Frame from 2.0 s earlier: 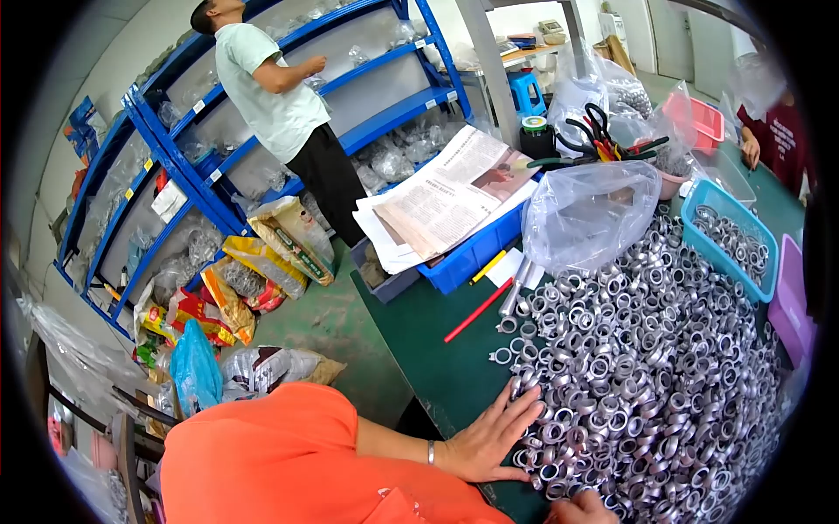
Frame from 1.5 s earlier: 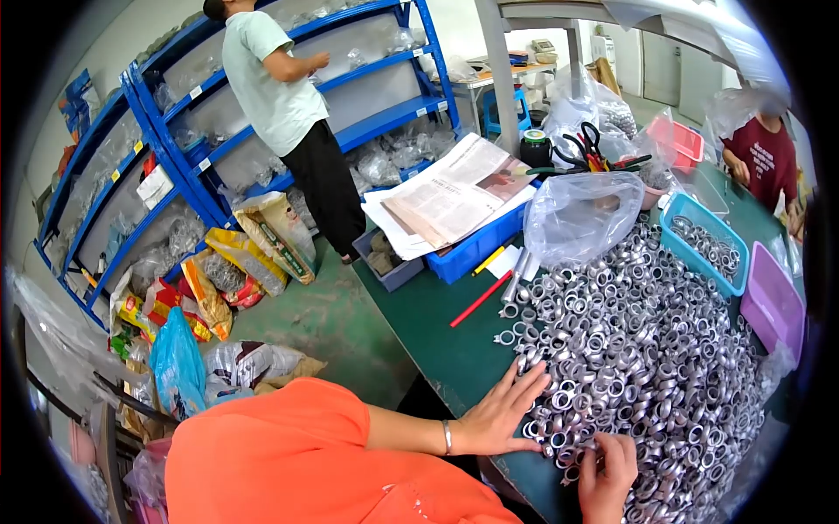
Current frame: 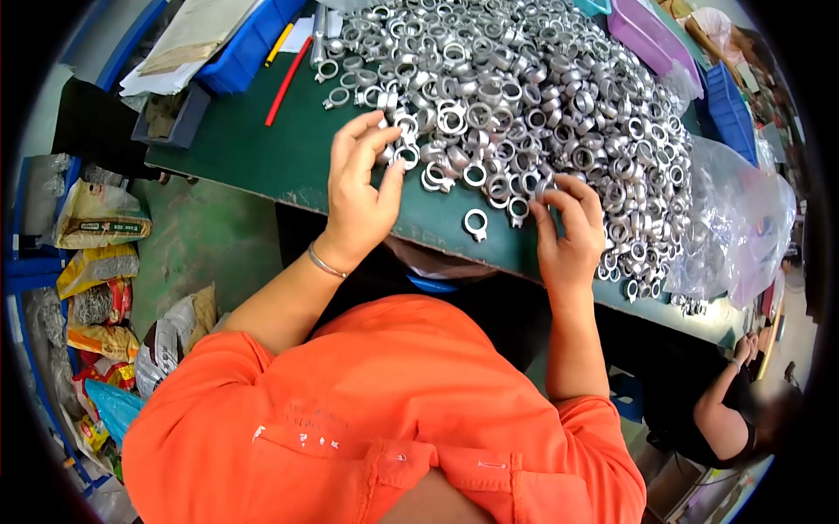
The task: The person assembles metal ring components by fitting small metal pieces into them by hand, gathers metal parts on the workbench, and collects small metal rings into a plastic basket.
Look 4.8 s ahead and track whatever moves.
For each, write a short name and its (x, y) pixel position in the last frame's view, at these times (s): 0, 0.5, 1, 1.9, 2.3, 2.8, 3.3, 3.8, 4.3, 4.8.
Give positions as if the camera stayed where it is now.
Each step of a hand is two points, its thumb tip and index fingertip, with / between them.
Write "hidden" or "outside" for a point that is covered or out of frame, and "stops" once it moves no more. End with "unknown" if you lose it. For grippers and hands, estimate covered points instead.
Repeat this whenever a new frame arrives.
silver metal ring: (476, 223) (471, 233) (449, 257) (463, 276) (460, 285) (449, 278) hidden hidden hidden hidden
silver metal ring: (518, 208) (518, 208) (518, 208) (518, 208) (518, 208) (516, 218) (517, 235) (468, 273) (463, 272) (466, 283)
left hand: (397, 160)/(398, 132) (383, 163)/(380, 137) (441, 280)/(440, 269) (444, 288)/(451, 273) (435, 297)/(442, 280) (429, 284)/(431, 278) (425, 272)/(433, 258) (454, 281)/(460, 276) (458, 283)/(459, 281) (453, 292)/(454, 285)
right hand: (537, 203)/(549, 190) (464, 244)/(479, 221) (465, 267)/(475, 239) (467, 292)/(478, 261) (465, 296)/(477, 283) (509, 233)/(520, 222) (515, 247)/(531, 224) (465, 293)/(480, 277) (480, 293)/(477, 298) (475, 277)/(464, 266)

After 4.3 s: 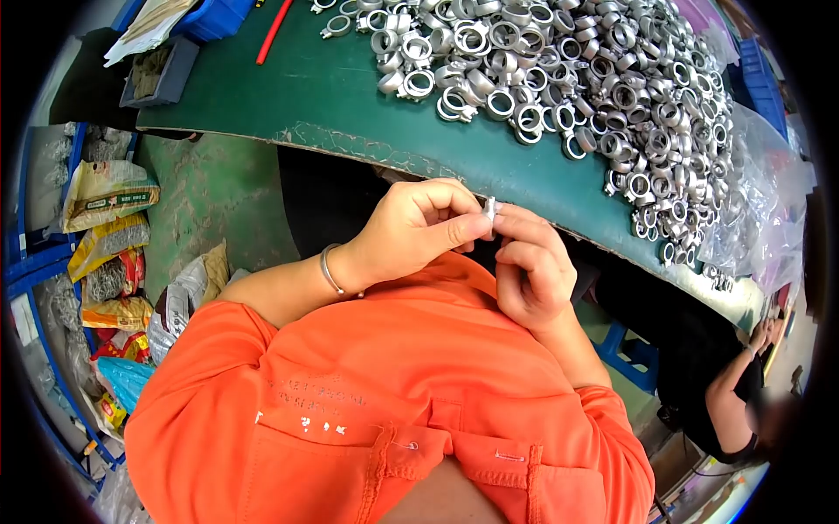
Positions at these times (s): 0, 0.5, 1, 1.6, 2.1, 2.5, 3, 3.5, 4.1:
silver metal ring: hidden hidden (530, 125) (484, 200) (491, 211) (479, 229) hidden hidden hidden
silver metal ring: hidden hidden hidden (533, 140) (533, 140) (533, 140) (526, 157) (495, 204) (495, 213)
left hand: (482, 230)/(484, 227) (476, 241)/(477, 231) (455, 217)/(465, 192) (466, 223)/(473, 209) (467, 232)/(475, 221) (464, 243)/(468, 217) (452, 224)/(456, 211) (474, 205)/(480, 197) (472, 200)/(486, 192)
right hand: (507, 243)/(504, 249) (502, 224)/(489, 209) (527, 149)/(536, 134) (489, 220)/(491, 209) (482, 228)/(493, 190) (484, 234)/(487, 216) (526, 176)/(533, 164) (485, 225)/(512, 208) (485, 237)/(537, 211)

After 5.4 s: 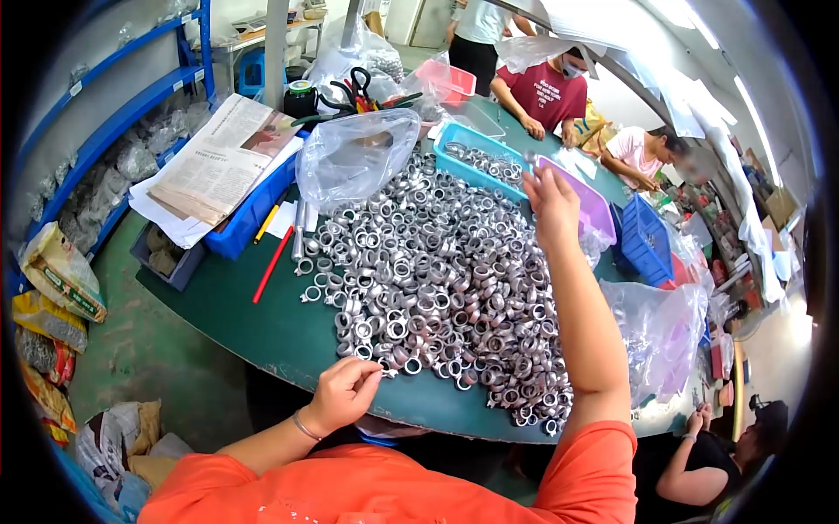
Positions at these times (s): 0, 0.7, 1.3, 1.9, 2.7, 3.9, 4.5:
silver metal ring: hidden hidden (468, 379) (427, 414) (426, 427) hidden hidden
silver metal ring: hidden hidden (431, 384) (431, 384) (431, 384) (431, 384) (430, 408)
left hand: (378, 375)/(378, 370) (385, 375)/(380, 348) (401, 393)/(405, 374) (415, 418)/(418, 414) (414, 437)/(419, 432) (404, 394)/(403, 383) (407, 409)/(408, 404)
right hand: (550, 168)/(541, 165) (434, 358)/(428, 336) (458, 397)/(464, 385) (425, 423)/(429, 418) (436, 415)/(417, 415) (504, 286)/(498, 279) (429, 416)/(434, 412)

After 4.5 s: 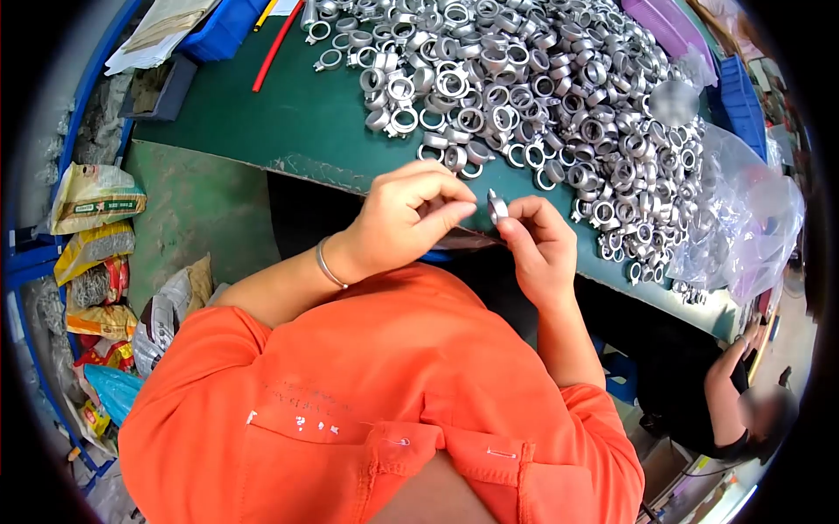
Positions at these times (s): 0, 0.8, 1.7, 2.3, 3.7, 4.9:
silver metal ring: (497, 210) (493, 241) (489, 233) (446, 244) (462, 223) (422, 222)
silver metal ring: (480, 152) (480, 152) (480, 152) (480, 152) (480, 152) (473, 214)
left hand: (464, 207)/(466, 199) (471, 248)/(469, 238) (460, 232)/(473, 224) (444, 225)/(458, 215) (449, 214)/(459, 196) (456, 231)/(461, 223)
right hand: (495, 222)/(502, 217) (507, 236)/(491, 214) (491, 251)/(505, 218) (455, 244)/(454, 221) (462, 245)/(463, 233) (466, 228)/(472, 199)

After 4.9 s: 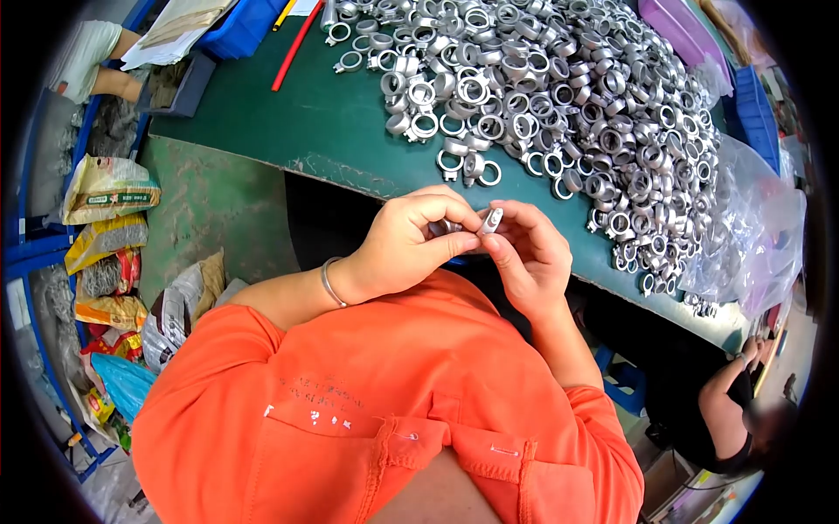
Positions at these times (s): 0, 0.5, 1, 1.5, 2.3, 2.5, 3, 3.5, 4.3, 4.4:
silver metal ring: (440, 228) (436, 217) (439, 231) (429, 209) (436, 225) hidden hidden hidden hidden hidden
silver metal ring: (490, 221) (486, 219) (476, 228) (446, 210) hidden hidden hidden hidden hidden hidden
silver metal ring: (488, 173) (488, 173) (488, 173) (500, 195) (494, 226) (454, 229) (437, 219) (444, 236) hidden hidden
silver metal ring: (472, 166) (472, 166) (472, 166) (472, 166) (472, 166) (472, 166) (478, 220) (484, 229) hidden hidden
left hand: (474, 239)/(479, 230) (469, 224)/(472, 215) (454, 198)/(480, 213) (462, 215)/(468, 210) (473, 233)/(480, 214) (457, 206)/(469, 202) (466, 222)/(471, 222) (467, 241)/(474, 231) (461, 282)/(462, 272) (471, 254)/(479, 243)
right hand: (484, 236)/(491, 206) (479, 233)/(492, 202) (485, 246)/(488, 231) (507, 209)/(511, 205) (498, 234)/(509, 202) (479, 228)/(483, 206) (482, 239)/(485, 230) (483, 237)/(483, 217) outside unknown

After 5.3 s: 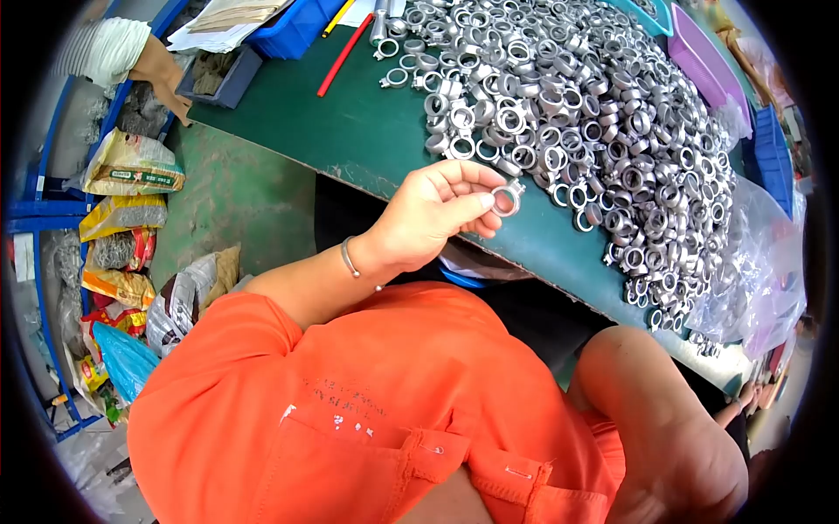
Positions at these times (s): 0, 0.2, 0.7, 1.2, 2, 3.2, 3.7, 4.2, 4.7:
silver metal ring: (505, 199) (489, 209) (502, 222) (510, 228) (466, 227) (467, 236) (468, 230) (467, 242) (464, 261)
silver metal ring: hidden hidden (483, 186) (483, 186) (509, 226) (481, 245) hidden hidden hidden
silver metal ring: hidden hidden hidden hidden (534, 180) (534, 180) (515, 229) (517, 244) (476, 241)
left hand: (488, 195)/(500, 183) (492, 207)/(495, 198) (490, 213)/(490, 199) (493, 245)/(501, 233) (498, 230)/(502, 236) (483, 210)/(501, 212) (502, 236)/(506, 234) (503, 255)/(506, 248) (496, 230)/(497, 234)

